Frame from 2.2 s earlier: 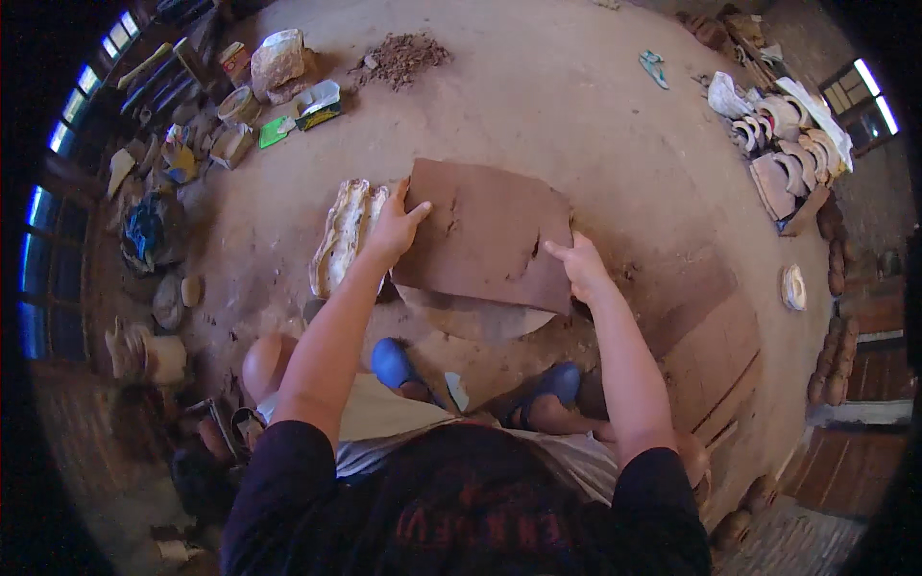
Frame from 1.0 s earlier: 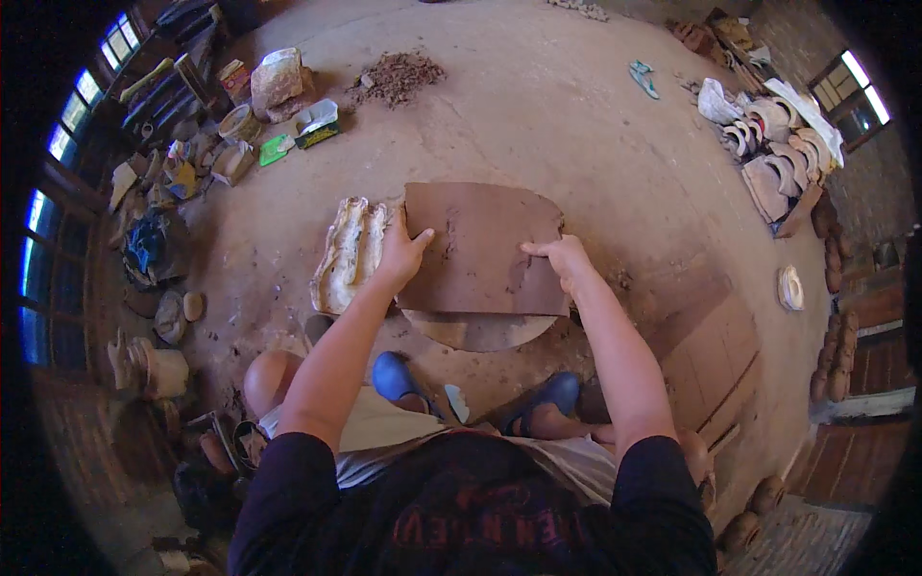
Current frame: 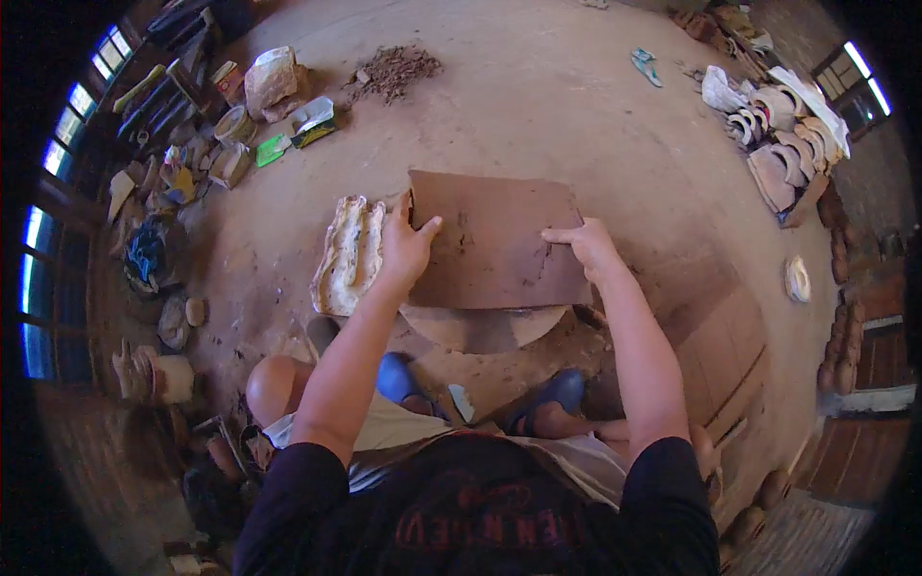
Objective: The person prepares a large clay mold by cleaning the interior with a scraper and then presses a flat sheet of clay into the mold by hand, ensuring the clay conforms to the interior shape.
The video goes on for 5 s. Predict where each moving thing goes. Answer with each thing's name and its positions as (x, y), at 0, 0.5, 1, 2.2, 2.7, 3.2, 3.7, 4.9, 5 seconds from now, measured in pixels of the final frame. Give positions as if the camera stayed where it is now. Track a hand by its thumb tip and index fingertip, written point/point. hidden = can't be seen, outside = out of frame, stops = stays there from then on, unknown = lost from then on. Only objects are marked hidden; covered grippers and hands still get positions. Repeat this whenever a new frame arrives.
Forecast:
brown clay slab: (496, 242) (492, 244) (473, 248) (486, 244) (469, 242) (464, 246) (492, 246) (488, 244) (495, 238)
large white plaster mold half: hidden hidden hidden (485, 333) (512, 330) (507, 333) (507, 337) (564, 275) (574, 268)
round turntable board: (484, 325) (484, 325) (480, 329) (407, 235) (400, 254) (400, 254) (400, 254) (463, 326) (467, 325)
left hand: (440, 217)/(410, 191) (447, 233)/(424, 196) (447, 248)/(427, 213) (442, 250)/(427, 226) (447, 248)/(423, 223) (454, 255)/(423, 229) (453, 258)/(427, 233) (426, 245)/(390, 225) (431, 243)/(396, 225)
right hand: (544, 236)/(550, 228) (585, 174)/(610, 163) (495, 203)/(528, 173) (455, 263)/(482, 208) (475, 164)/(481, 114) (471, 152)/(465, 120) (453, 245)/(455, 196) (533, 291)/(589, 255) (540, 276)/(595, 241)

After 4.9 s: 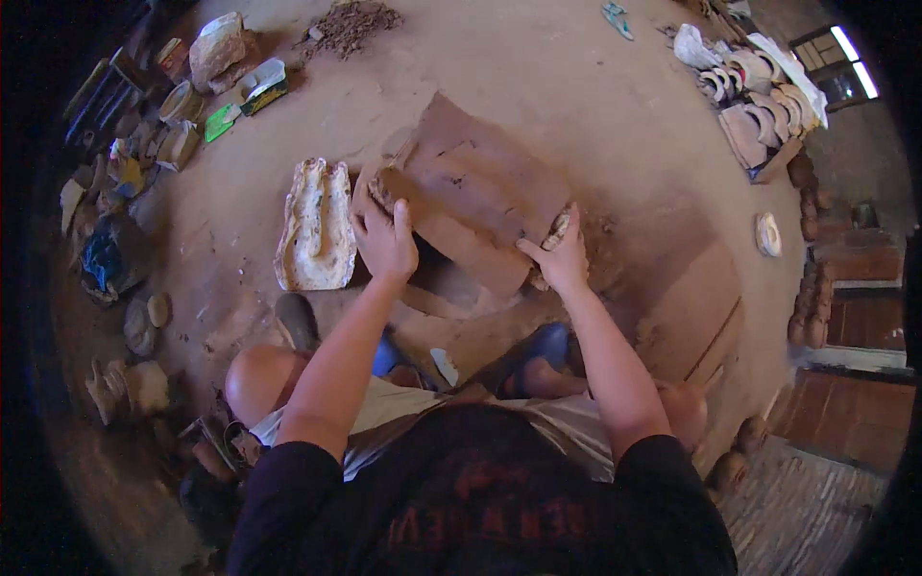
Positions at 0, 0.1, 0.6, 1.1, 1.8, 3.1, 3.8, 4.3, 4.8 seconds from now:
large white plaster mold half: (556, 230) (567, 224) (588, 244) (548, 268) (564, 199) (540, 275) (529, 277) (522, 289) (488, 305)
round turntable board: (454, 292) (459, 292) (458, 288) (458, 288) (458, 288) (438, 279) (412, 275) (406, 270) (402, 272)
left hand: (405, 204)/(363, 183) (411, 201)/(369, 184) (409, 201)/(366, 186) (413, 213)/(367, 200) (424, 220)/(374, 206) (408, 195)/(371, 182) (401, 175)/(376, 152) (415, 164)/(392, 150) (430, 169)/(401, 158)
right hand: (521, 247)/(579, 208) (530, 232)/(586, 194) (513, 226)/(585, 189) (499, 210)/(563, 161) (469, 188)/(525, 128) (425, 168)/(428, 127) (446, 190)/(446, 192) (466, 197)/(467, 205) (501, 286)/(490, 265)

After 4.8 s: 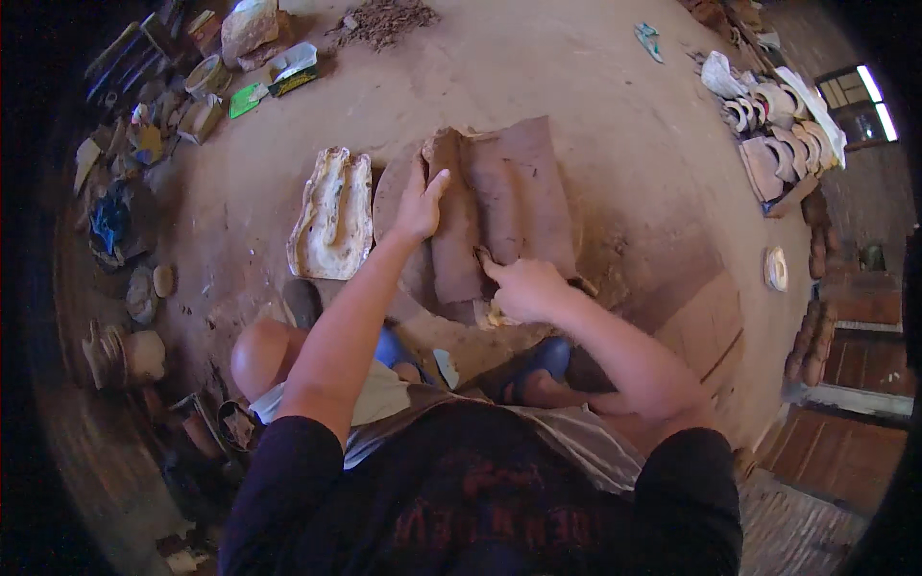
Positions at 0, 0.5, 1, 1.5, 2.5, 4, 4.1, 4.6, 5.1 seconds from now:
brown clay slab: (500, 213) (500, 212) (495, 213) (497, 212) (499, 211) (491, 200) (498, 199) (486, 203) (481, 200)
large white plaster mold half: (493, 312) (485, 310) (479, 309) (497, 313) (519, 298) (571, 240) (579, 244) (556, 287) (547, 290)
round turntable board: (413, 274) (416, 284) (416, 284) (416, 284) (416, 284) (458, 291) stops
left hand: (448, 173)/(419, 159) (458, 181)/(420, 156) (451, 184)/(424, 166) (455, 185)/(421, 163) (455, 182)/(428, 160) (405, 180)/(388, 168) (414, 179)/(398, 169) (396, 186)/(390, 173) (392, 184)/(383, 168)
right hand: (508, 295)/(499, 274) (514, 313)/(493, 260) (507, 313)/(494, 255) (490, 301)/(489, 267) (522, 331)/(504, 277) (531, 250)/(592, 213) (536, 250)/(600, 212) (525, 235)/(580, 187) (495, 219)/(540, 165)

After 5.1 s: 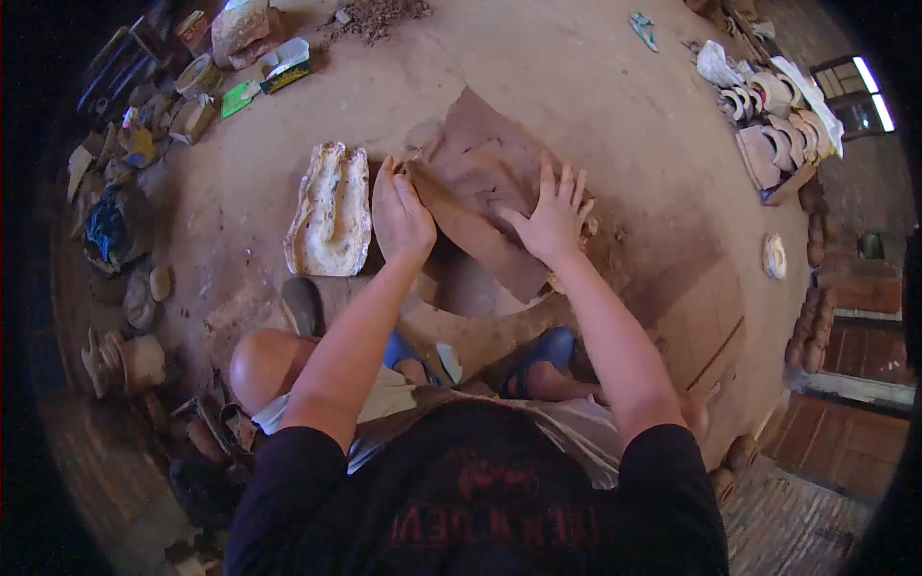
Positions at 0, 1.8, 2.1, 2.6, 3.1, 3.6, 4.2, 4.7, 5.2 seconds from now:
brown clay slab: (490, 193) (482, 187) (465, 201) (494, 204) (488, 205) (491, 200) (489, 203) stops
large white plaster mold half: (556, 284) (579, 191) (541, 138) (483, 113) (431, 127) (430, 126) (435, 123) (447, 119) (450, 119)
round turntable board: (470, 288) (492, 292) (492, 299) (495, 303) (460, 300) (461, 298) (453, 298) (437, 291) (434, 291)
left hand: (400, 177)/(389, 161) (436, 245)/(410, 230) (406, 248)/(400, 237) (412, 203)/(409, 203) (436, 224)/(397, 197) (437, 226)/(398, 201) (429, 217)/(396, 185) (425, 207)/(399, 177) (429, 208)/(397, 176)
right hand: (503, 213)/(549, 158) (448, 210)/(470, 131) (506, 207)/(553, 158) (528, 253)/(577, 243) (526, 267)/(571, 252) (539, 255)/(571, 249) (543, 244)/(563, 239) (520, 321)/(530, 254) (502, 291)/(507, 228)

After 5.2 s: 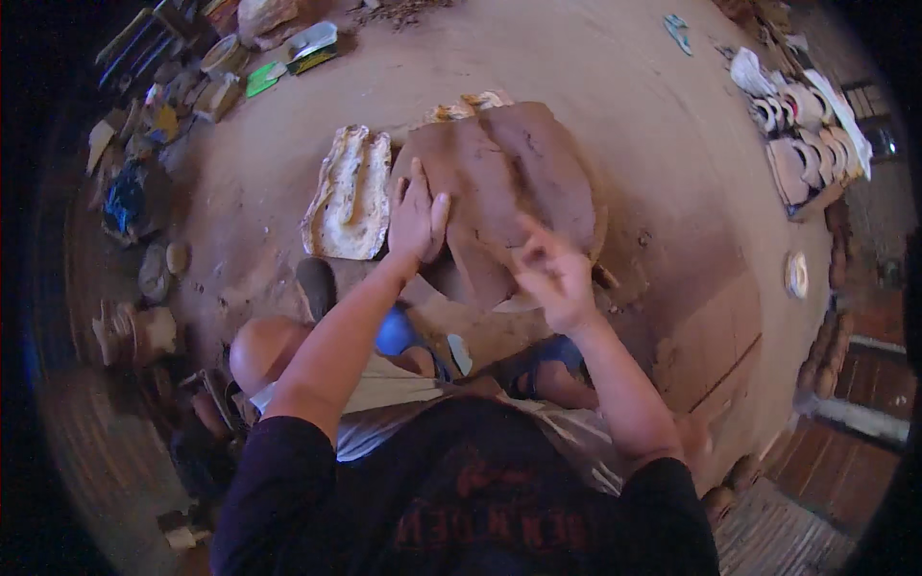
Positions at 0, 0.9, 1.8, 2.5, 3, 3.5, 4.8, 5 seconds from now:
round turntable board: (444, 281) (444, 278) (433, 270) (433, 270) (433, 270) (433, 270) (430, 267) (426, 265)
left hand: (444, 196)/(412, 163) (451, 195)/(422, 163) (455, 196)/(422, 161) (460, 188)/(431, 155) (455, 189)/(426, 155) (452, 190)/(423, 157) (448, 179)/(423, 139) (443, 178)/(417, 140)
right hand: (513, 285)/(522, 220) (441, 180)/(448, 117) (478, 133)/(478, 134) (476, 127)/(483, 132) (488, 200)/(491, 195) (505, 250)/(489, 216) (535, 314)/(513, 254) (523, 307)/(502, 246)

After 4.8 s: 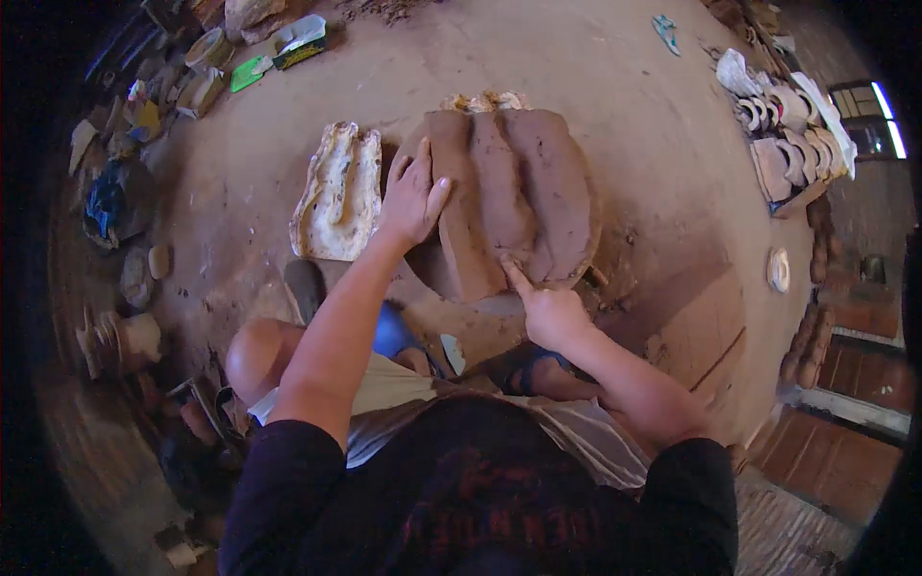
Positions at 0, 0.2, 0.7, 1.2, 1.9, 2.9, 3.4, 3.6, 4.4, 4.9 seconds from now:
large white plaster mold half: (484, 102) (486, 100) (476, 106) (473, 102) (470, 105) (417, 143) (419, 148) stops
round turntable board: (429, 269) (424, 268) (435, 275) (439, 276) (439, 276) (488, 292) stops
left hand: (448, 180)/(422, 139) (443, 179)/(416, 139) (447, 188)/(417, 148) (444, 188)/(412, 148) (445, 195)/(411, 159) (427, 218)/(392, 200) (403, 185)/(386, 173) (402, 185)/(386, 173) (406, 195)/(387, 180) (406, 192)/(387, 176)
right hand: (533, 316)/(512, 256) (521, 309)/(501, 248) (539, 315)/(542, 247) (551, 309)/(564, 245) (519, 309)/(520, 249) (526, 238)/(580, 179) unknown

